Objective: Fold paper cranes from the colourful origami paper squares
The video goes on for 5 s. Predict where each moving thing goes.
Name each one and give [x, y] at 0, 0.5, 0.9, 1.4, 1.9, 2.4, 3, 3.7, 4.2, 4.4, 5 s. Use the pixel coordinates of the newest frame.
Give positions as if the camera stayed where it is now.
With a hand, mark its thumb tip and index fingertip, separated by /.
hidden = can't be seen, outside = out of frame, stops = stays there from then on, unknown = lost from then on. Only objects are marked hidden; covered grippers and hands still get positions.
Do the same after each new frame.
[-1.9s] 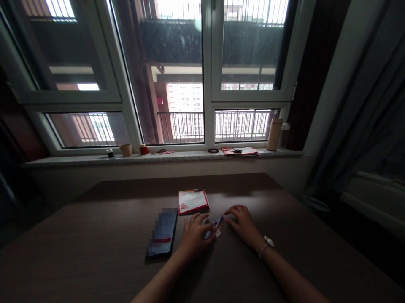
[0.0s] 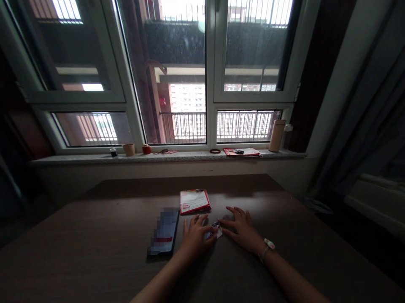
left hand: [215, 238]/[217, 232] [215, 237]/[216, 233] [217, 235]/[217, 227] [213, 234]/[214, 227] [210, 230]/[211, 227] [210, 230]/[210, 227] [213, 232]/[212, 227] [214, 235]/[215, 225] stops
right hand: [223, 228]/[220, 219] [222, 227]/[222, 212] [224, 226]/[220, 219] [223, 228]/[218, 223] [221, 226]/[218, 225] [220, 228]/[217, 224] [221, 233]/[217, 225] [224, 228]/[219, 225] [222, 234]/[219, 224] [221, 240]/[219, 223] [224, 229]/[219, 223]

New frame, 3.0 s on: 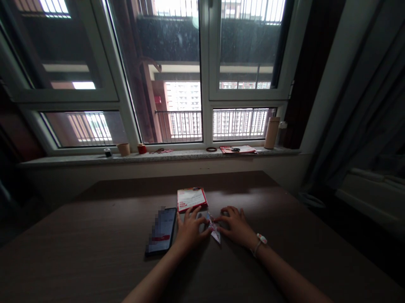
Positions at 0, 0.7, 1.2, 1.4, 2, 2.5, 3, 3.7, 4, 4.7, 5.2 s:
left hand: [210, 229]/[209, 224] [211, 231]/[212, 221] [211, 231]/[212, 223] [211, 231]/[211, 224] [212, 233]/[212, 223] [213, 232]/[211, 223] [212, 235]/[211, 223] [215, 241]/[211, 224] [216, 243]/[212, 223] [213, 232]/[211, 225] [217, 245]/[212, 222]

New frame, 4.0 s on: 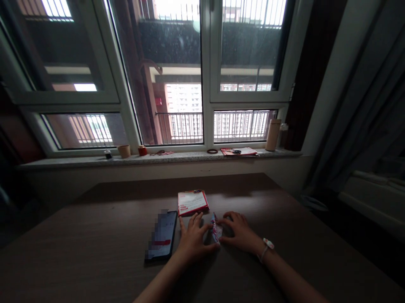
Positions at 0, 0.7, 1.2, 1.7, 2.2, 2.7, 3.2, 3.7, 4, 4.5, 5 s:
left hand: [218, 247]/[213, 227] [214, 237]/[212, 228] [219, 250]/[214, 226] [213, 240]/[212, 227] [213, 238]/[213, 226] [213, 239]/[212, 225] [208, 230]/[210, 227] [214, 241]/[211, 229] [216, 242]/[212, 228] [215, 245]/[212, 229] [212, 240]/[211, 226]
right hand: [221, 241]/[217, 224] [221, 233]/[217, 222] [221, 232]/[217, 222] [221, 249]/[217, 222] [222, 232]/[218, 224] [220, 246]/[217, 224] [223, 229]/[220, 225] [222, 242]/[220, 225] [222, 240]/[218, 224] [220, 240]/[218, 224] [222, 230]/[218, 227]

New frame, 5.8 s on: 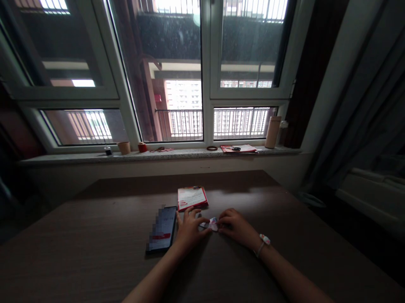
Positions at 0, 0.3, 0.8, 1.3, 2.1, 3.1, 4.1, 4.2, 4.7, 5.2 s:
right hand: [220, 231]/[216, 227] [218, 230]/[217, 230] [219, 224]/[217, 227] [218, 223]/[217, 225] [218, 223]/[217, 225] [218, 224]/[220, 227] [217, 222]/[220, 228] [217, 222]/[220, 227] [217, 224]/[218, 224] [216, 226]/[219, 223]

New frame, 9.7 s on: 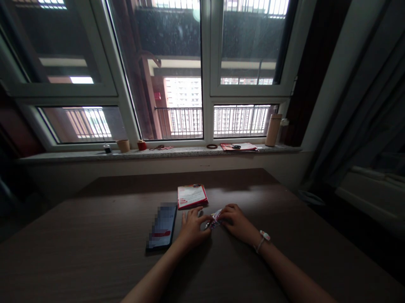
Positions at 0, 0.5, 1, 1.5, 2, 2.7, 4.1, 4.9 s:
left hand: [209, 229]/[213, 220] [211, 229]/[213, 220] [210, 227]/[212, 219] [210, 223]/[211, 219] stops
right hand: [223, 222]/[216, 221] [222, 223]/[216, 222] [217, 226]/[213, 220] [216, 225]/[213, 224] [215, 220]/[216, 221] stops

